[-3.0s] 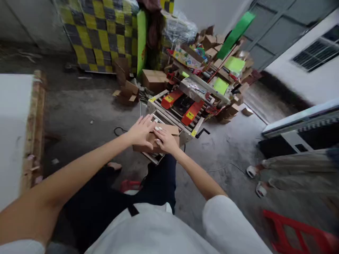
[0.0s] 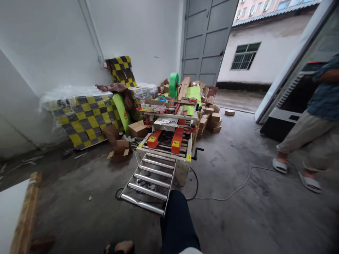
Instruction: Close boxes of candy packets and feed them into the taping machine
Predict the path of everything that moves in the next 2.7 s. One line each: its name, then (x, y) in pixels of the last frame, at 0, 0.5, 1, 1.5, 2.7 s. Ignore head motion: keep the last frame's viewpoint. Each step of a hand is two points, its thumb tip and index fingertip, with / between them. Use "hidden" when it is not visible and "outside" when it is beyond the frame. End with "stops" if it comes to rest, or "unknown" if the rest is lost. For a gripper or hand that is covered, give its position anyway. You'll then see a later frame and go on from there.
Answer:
cardboard box of candy packets: hidden (102, 198) (155, 169) (155, 173) (160, 173)

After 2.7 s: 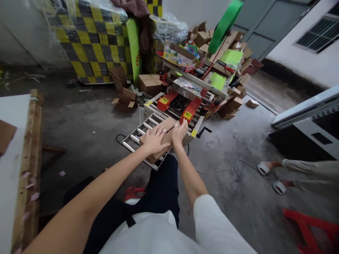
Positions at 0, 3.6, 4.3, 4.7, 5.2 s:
left hand: (167, 143)/(165, 130) (151, 131)/(140, 115) unknown
right hand: (177, 124)/(181, 120) (171, 128)/(171, 118) (167, 135)/(167, 126) (168, 129)/(171, 122) (165, 130)/(169, 122)

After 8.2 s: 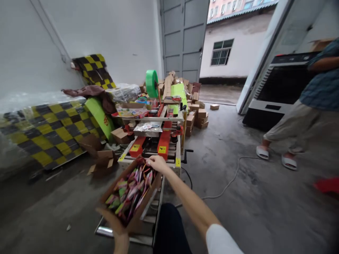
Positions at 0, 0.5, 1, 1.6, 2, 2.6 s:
cardboard box of candy packets: (130, 192) (131, 197) (131, 198) (139, 197) (143, 199) (144, 195)
right hand: (148, 162)/(147, 165) (141, 181)/(144, 181) (137, 170)/(139, 170) (145, 176)/(148, 166) (146, 178)/(148, 167) (128, 238)/(141, 192)

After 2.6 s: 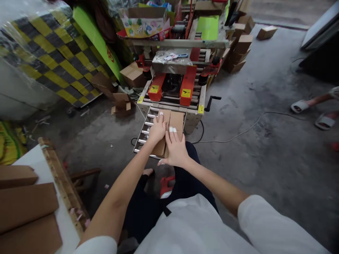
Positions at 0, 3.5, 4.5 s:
left hand: (164, 121)/(162, 115) (141, 142)/(123, 136) (164, 134)/(158, 123)
right hand: (158, 158)/(165, 131) (173, 128)/(171, 110) (161, 125)/(161, 118)

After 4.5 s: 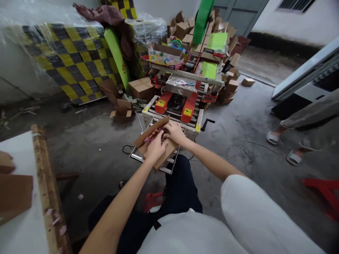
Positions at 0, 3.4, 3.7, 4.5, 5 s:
left hand: (166, 142)/(162, 132) (150, 148)/(140, 139) (165, 145)/(164, 137) (172, 147)/(173, 140) (161, 146)/(165, 148)
right hand: (164, 134)/(165, 128) (177, 128)/(173, 123) (170, 133)/(171, 132) (170, 130)/(171, 131) (165, 127)/(164, 128)

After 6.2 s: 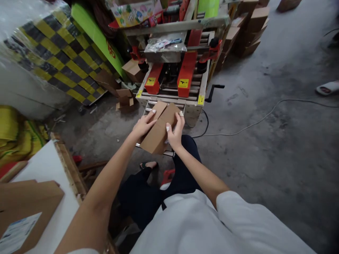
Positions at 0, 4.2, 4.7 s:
left hand: (156, 121)/(153, 111) (154, 132)/(150, 119) (150, 124)/(154, 116)
right hand: (169, 123)/(176, 110) (169, 119)/(161, 114) (163, 118)/(165, 115)

